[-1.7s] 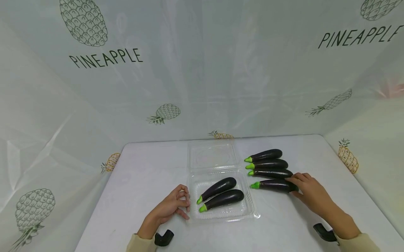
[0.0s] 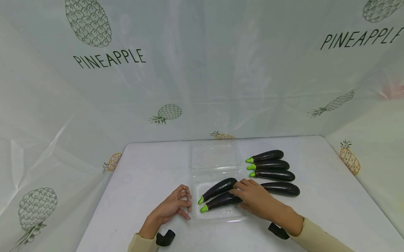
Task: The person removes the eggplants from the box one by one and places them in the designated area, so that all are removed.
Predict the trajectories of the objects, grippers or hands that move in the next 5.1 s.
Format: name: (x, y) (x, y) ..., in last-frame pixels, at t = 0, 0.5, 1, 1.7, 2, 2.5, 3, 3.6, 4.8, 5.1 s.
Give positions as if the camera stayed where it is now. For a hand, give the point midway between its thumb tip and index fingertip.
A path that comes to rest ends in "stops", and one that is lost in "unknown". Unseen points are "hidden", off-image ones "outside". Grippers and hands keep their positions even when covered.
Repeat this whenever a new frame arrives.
purple eggplant with green stem: (224, 200) (223, 199) (224, 199) (249, 184) (268, 183) (289, 189) (286, 198) (279, 198) (292, 199) (292, 199)
right hand: (237, 202) (235, 201) (236, 200) (263, 188) (283, 188) (304, 196) (302, 205) (294, 205) (240, 191) (232, 191)

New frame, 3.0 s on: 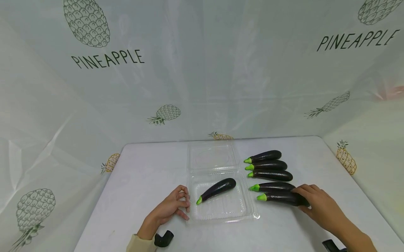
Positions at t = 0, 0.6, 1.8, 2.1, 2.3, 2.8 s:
right hand: (300, 204) (292, 204) (238, 191) (230, 191) (228, 190) unknown

